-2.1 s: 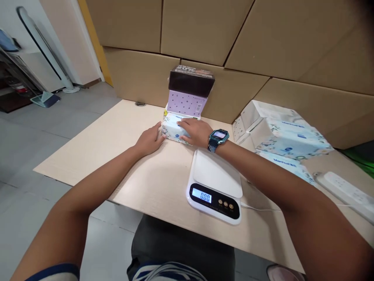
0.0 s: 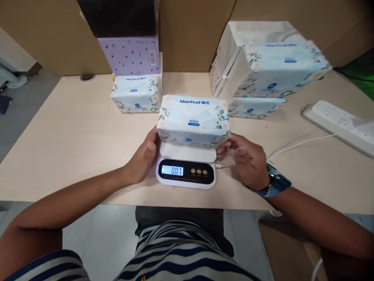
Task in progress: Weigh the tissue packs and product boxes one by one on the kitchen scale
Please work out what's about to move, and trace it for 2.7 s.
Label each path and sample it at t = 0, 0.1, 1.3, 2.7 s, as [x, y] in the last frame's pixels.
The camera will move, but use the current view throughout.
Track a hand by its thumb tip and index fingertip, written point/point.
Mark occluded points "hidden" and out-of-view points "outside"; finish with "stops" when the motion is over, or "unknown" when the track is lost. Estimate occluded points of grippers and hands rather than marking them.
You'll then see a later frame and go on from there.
right hand: [235, 149]/[216, 134] [240, 152]/[222, 137] [245, 143]/[223, 125] [240, 141]/[221, 128]

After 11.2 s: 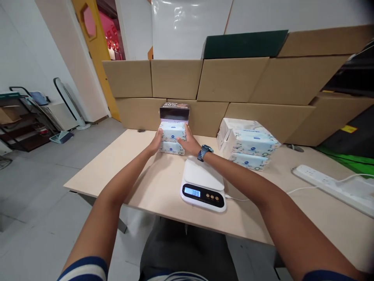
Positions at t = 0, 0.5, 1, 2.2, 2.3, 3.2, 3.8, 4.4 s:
blue floral tissue pack: [254, 144] [254, 144] [282, 120] [217, 156] stops
left hand: [165, 125]/[169, 126] [184, 127]/[175, 113] unknown
right hand: [173, 137]/[184, 121] [252, 137]/[273, 114] [331, 149]/[292, 130] [255, 171]/[240, 174] [252, 172]/[239, 175] [244, 175]/[229, 175] [244, 175]/[242, 186] [244, 176]/[240, 186]

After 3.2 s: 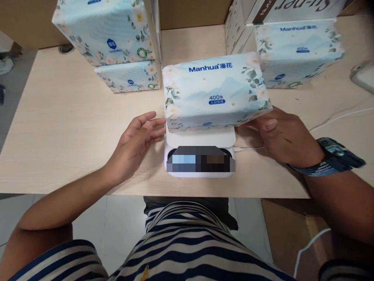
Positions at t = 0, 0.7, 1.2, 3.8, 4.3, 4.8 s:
blue floral tissue pack: [215, 92] [217, 92] [217, 91] [108, 101] stops
blue floral tissue pack: [298, 53] [298, 53] [298, 53] [298, 53] [306, 45] hidden
left hand: [153, 119]/[156, 116] [139, 105]/[151, 118] [138, 103]/[152, 118] [107, 123]/[69, 93] outside/[254, 9] unknown
right hand: [264, 126]/[230, 124] [263, 127]/[248, 139] [262, 129]/[243, 136] [161, 75]/[155, 40] unknown

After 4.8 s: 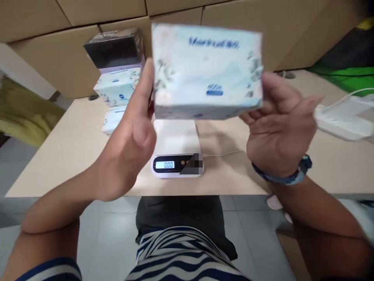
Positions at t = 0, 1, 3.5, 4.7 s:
blue floral tissue pack: [207, 73] [195, 127] [191, 128] [198, 128]
left hand: [153, 114]/[172, 61] [108, 124]/[112, 117] [135, 177]/[148, 125] [124, 175]/[143, 125]
right hand: [297, 90]/[251, 78] [196, 149]/[197, 118] [225, 140]/[205, 114] [229, 133]/[215, 112]

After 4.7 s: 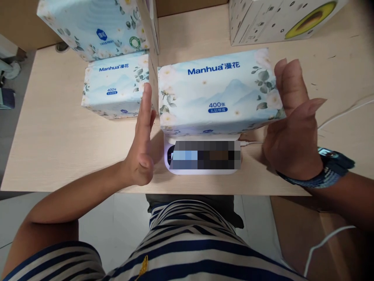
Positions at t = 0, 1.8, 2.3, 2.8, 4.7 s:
blue floral tissue pack: [219, 94] [211, 89] [172, 78] [115, 62] [70, 53]

